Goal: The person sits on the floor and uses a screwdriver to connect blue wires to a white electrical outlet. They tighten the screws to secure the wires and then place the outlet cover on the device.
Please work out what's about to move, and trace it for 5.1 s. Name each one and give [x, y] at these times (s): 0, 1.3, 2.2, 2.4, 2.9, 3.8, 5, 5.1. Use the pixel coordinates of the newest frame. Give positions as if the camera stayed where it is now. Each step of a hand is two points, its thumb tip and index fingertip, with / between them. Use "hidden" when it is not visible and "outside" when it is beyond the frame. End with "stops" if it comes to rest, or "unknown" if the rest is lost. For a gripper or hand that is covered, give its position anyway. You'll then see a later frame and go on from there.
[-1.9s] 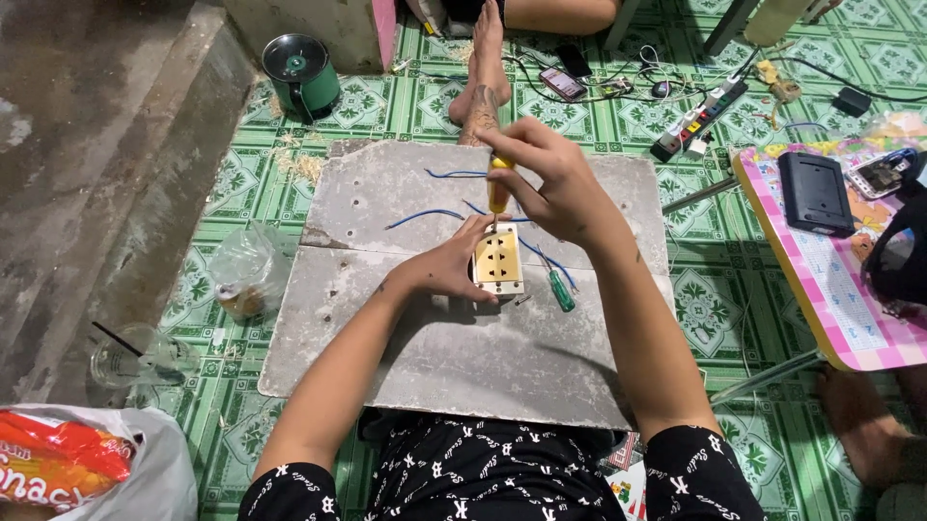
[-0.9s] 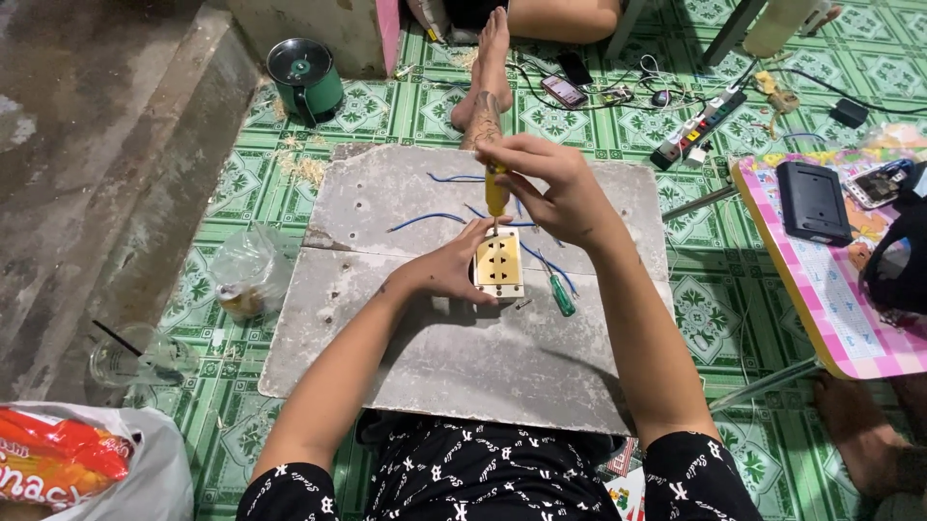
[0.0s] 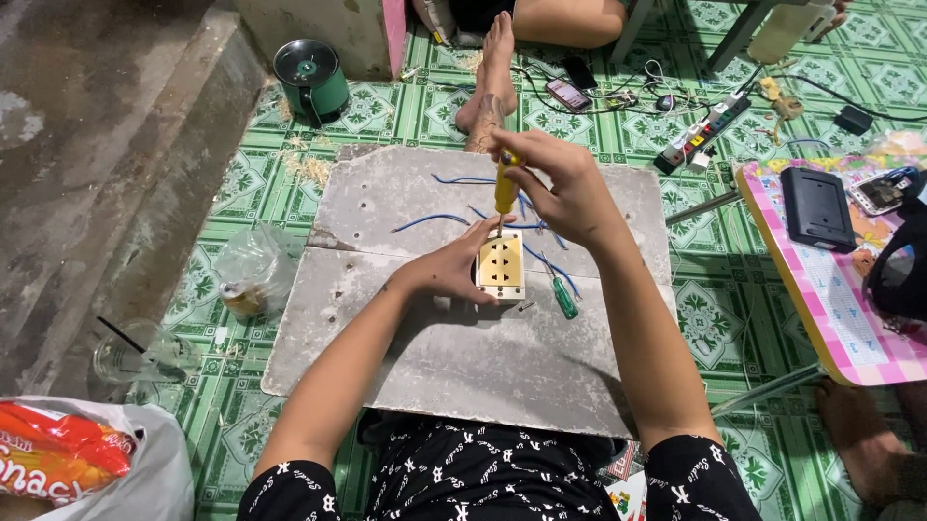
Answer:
yellow and red screwdriver: [505, 188] [595, 152] [596, 242] [596, 242] [596, 242] [596, 242] [632, 191] [634, 171]
small metal screw: [526, 305] [526, 305] [526, 305] [528, 299] [533, 280] hidden hidden hidden
left hand: [496, 308]/[517, 215] [498, 308]/[516, 212] [498, 310]/[506, 230] [497, 314]/[509, 243] [498, 315]/[511, 245] [500, 317]/[511, 248] [503, 291]/[508, 259] [503, 278]/[506, 266]
right hand: [498, 169]/[484, 135] [581, 141]/[595, 114] [549, 305]/[548, 297] [536, 307]/[533, 302] [553, 279]/[539, 276] [517, 297]/[511, 297] [623, 206]/[654, 186] [632, 188]/[665, 163]

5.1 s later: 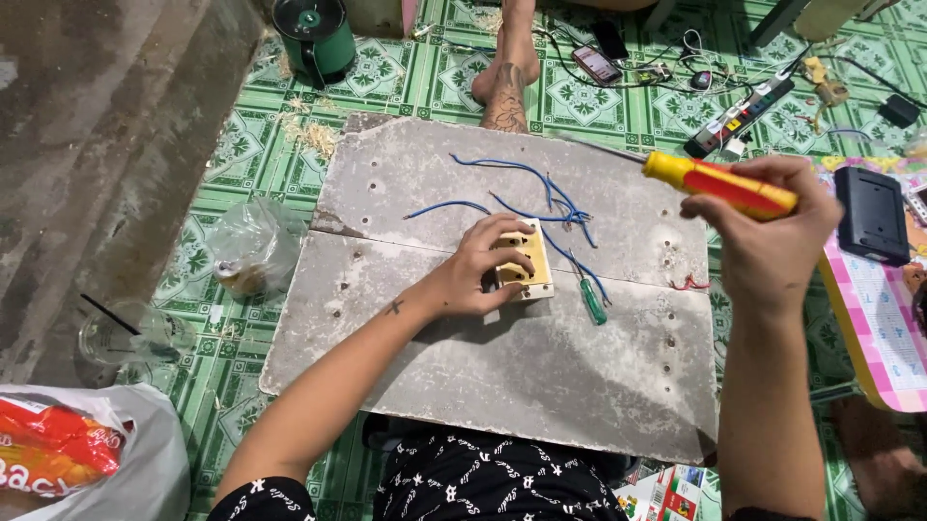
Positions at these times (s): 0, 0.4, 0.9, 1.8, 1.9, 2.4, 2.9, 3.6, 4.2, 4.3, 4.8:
yellow and red screwdriver: [694, 177] [646, 185] [560, 242] [552, 232] [554, 231] [561, 249] [546, 249] [558, 251] [569, 253] [565, 255] [549, 246]
left hand: [525, 285]/[529, 272] [521, 290]/[524, 288] [527, 297]/[530, 289] [523, 294]/[530, 282] [524, 293]/[528, 282] [526, 293]/[529, 283] [528, 295]/[527, 282] [553, 295]/[540, 280] [544, 286]/[550, 287] [542, 290]/[548, 286] [545, 286]/[557, 280]
right hand: [689, 198]/[734, 171] [624, 217]/[658, 148] [537, 278]/[537, 237] [536, 255]/[525, 207] [534, 255]/[526, 195] [550, 258]/[543, 213] [542, 247]/[524, 206] [542, 245]/[535, 205] [553, 254]/[529, 225] [548, 262]/[527, 232] [541, 254]/[516, 213]

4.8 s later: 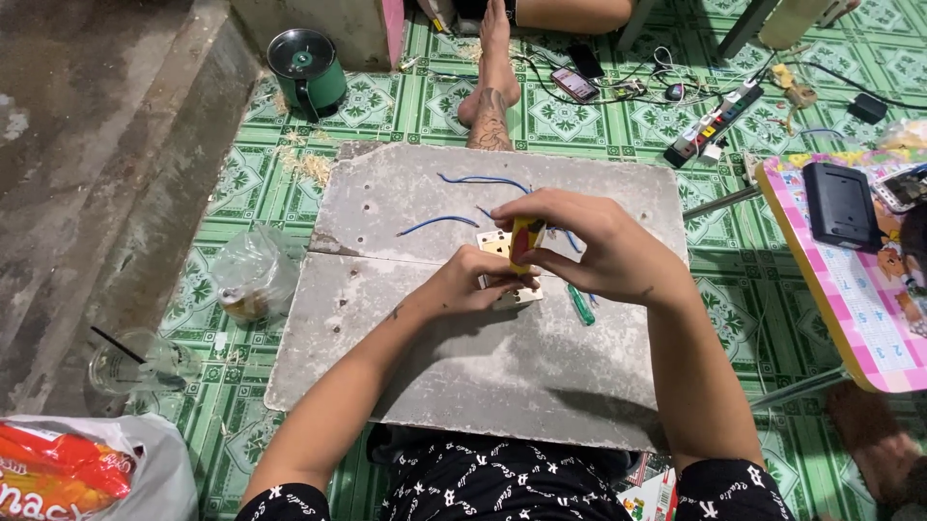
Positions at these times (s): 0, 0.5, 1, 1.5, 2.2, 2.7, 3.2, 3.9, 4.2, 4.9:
right hand: [519, 252]/[492, 214] [512, 264]/[497, 228] [523, 254]/[498, 218] [522, 253]/[511, 211] [518, 251]/[500, 199] [520, 251]/[507, 210] [519, 261]/[492, 232] [530, 256]/[514, 220] [525, 257]/[514, 225] [515, 265]/[503, 213]

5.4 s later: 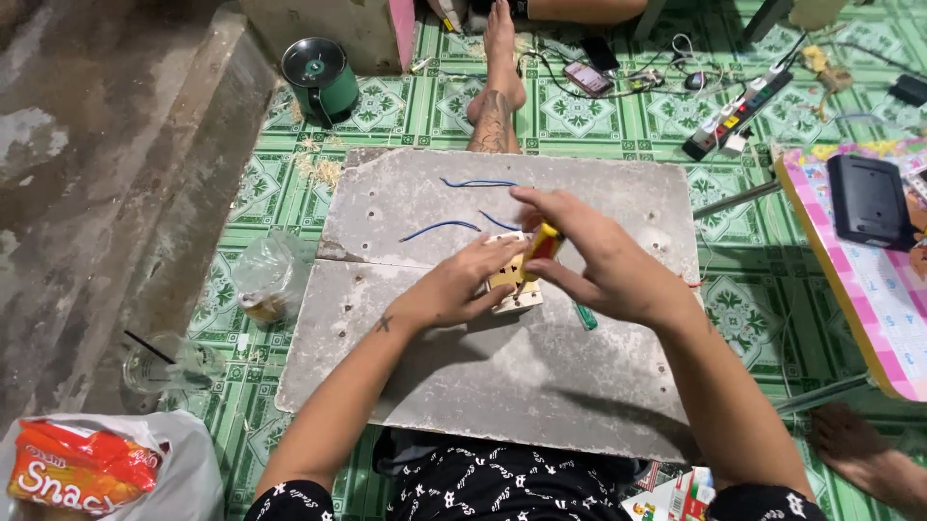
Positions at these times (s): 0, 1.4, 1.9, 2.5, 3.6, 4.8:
yellow and red screwdriver: [540, 253] [661, 305] [666, 325] [651, 277] [660, 281] [622, 125]
white electrical outlet box: [511, 274] [530, 72] stops
left hand: [516, 291]/[526, 250] [495, 408]/[499, 360] [495, 415]/[496, 363] [505, 366]/[501, 313] [505, 354]/[500, 297] [489, 205]/[486, 150]
right hand: [527, 268]/[514, 194] [669, 324]/[669, 297] [671, 346]/[678, 316] [661, 298]/[662, 267] [666, 301]/[676, 276] [626, 141]/[637, 121]

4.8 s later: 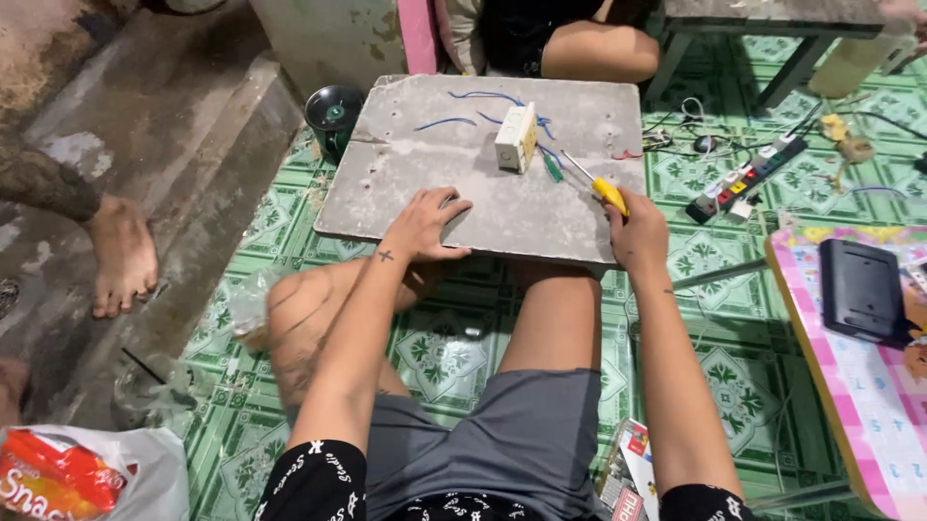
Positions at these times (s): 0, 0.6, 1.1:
yellow and red screwdriver: [604, 190] [597, 196] [601, 208]
left hand: [468, 257]/[470, 205] [477, 262]/[497, 199] [464, 257]/[496, 190]
right hand: [607, 206]/[619, 187] [605, 214]/[608, 190] [609, 225]/[620, 206]

